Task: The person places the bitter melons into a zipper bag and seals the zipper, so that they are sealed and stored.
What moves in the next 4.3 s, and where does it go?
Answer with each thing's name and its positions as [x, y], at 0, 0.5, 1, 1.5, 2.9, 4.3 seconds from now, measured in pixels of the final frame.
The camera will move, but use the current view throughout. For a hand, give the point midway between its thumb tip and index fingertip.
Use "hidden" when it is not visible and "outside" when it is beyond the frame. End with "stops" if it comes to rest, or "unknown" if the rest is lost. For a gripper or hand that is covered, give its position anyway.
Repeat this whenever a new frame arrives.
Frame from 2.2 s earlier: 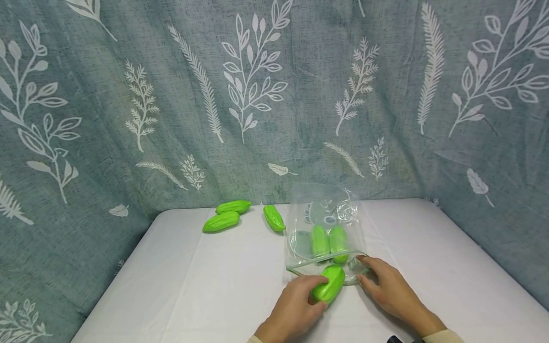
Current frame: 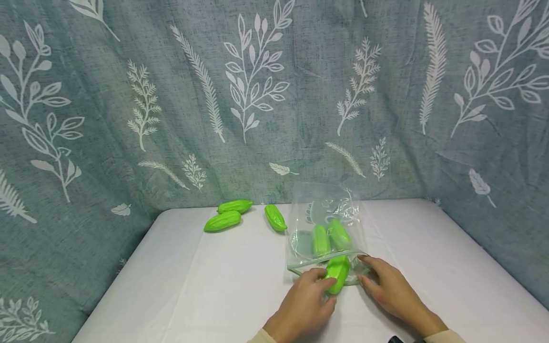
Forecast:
green bitter melon: [337, 273] [338, 271] [339, 269] [339, 263] [341, 255] [340, 249]
left hand: [339, 284] [347, 295] [348, 293] [348, 286] [356, 287] [332, 278]

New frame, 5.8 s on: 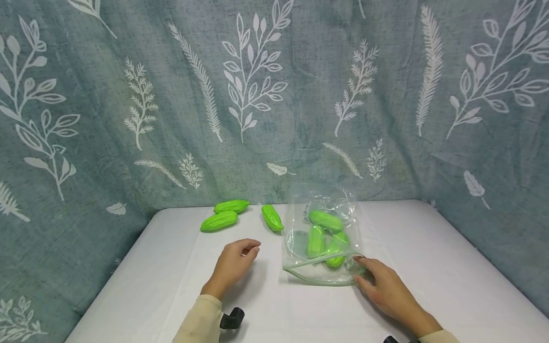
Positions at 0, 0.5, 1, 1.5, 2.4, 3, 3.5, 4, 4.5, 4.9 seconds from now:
left hand: [266, 243] [249, 241] [244, 235] [237, 230] [229, 225] [221, 220] [217, 219] [220, 217] stops

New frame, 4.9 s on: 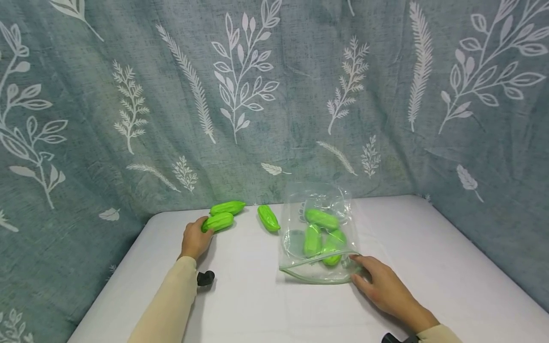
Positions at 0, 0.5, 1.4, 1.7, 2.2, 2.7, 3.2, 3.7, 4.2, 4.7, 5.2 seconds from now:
green bitter melon: [217, 222] [216, 223] [215, 223] [214, 220] [216, 222] [221, 225] [226, 226] [235, 234] [246, 244] [256, 253] [263, 256]
left hand: [218, 220] [218, 221] [217, 221] [216, 219] [219, 221] [223, 226] [229, 227] [238, 235] [251, 246] [261, 249] [266, 248]

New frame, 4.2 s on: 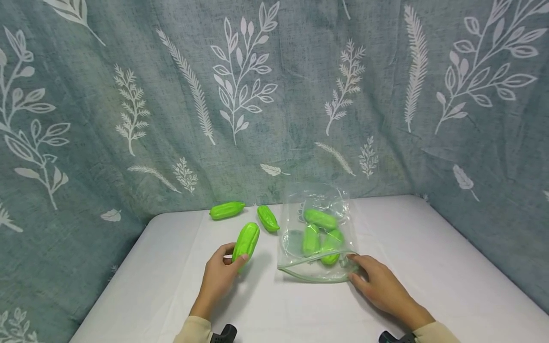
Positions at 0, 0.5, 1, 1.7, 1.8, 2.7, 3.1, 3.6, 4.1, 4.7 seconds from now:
green bitter melon: [245, 244] [255, 252] [261, 255] [269, 260] [272, 260] [286, 269] [294, 274] [299, 278] [304, 282] [307, 283]
left hand: [250, 246] [260, 249] [265, 247] [273, 252] [275, 253] [288, 261] [295, 269] [300, 275] [305, 279] [306, 283]

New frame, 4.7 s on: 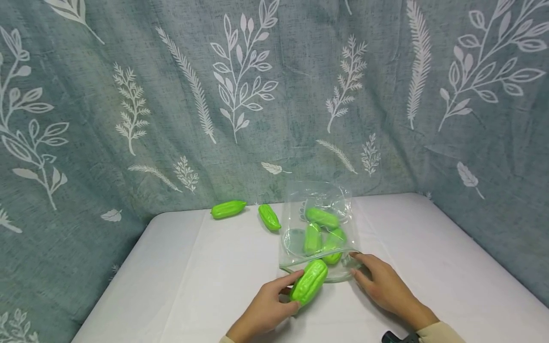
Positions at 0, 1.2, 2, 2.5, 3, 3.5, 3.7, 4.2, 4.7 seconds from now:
green bitter melon: [309, 283] [315, 282] [320, 279] [322, 277] [322, 274] [324, 274] [324, 276] [327, 276] [329, 268]
left hand: [308, 282] [320, 278] [325, 280] [326, 280] [323, 277] [327, 286] [328, 288] [334, 289] [336, 284]

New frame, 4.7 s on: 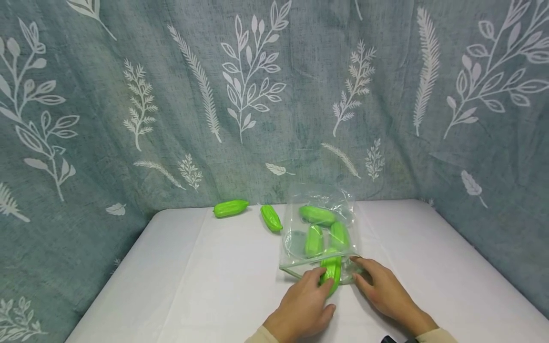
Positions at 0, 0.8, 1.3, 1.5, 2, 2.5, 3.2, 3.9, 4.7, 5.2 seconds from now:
green bitter melon: [330, 271] [332, 264] [331, 261] [331, 258] [331, 254] [331, 251] stops
left hand: [338, 287] [342, 283] [345, 292] [344, 290] [345, 290] [348, 283] [347, 281] [339, 282] [317, 262] [300, 249]

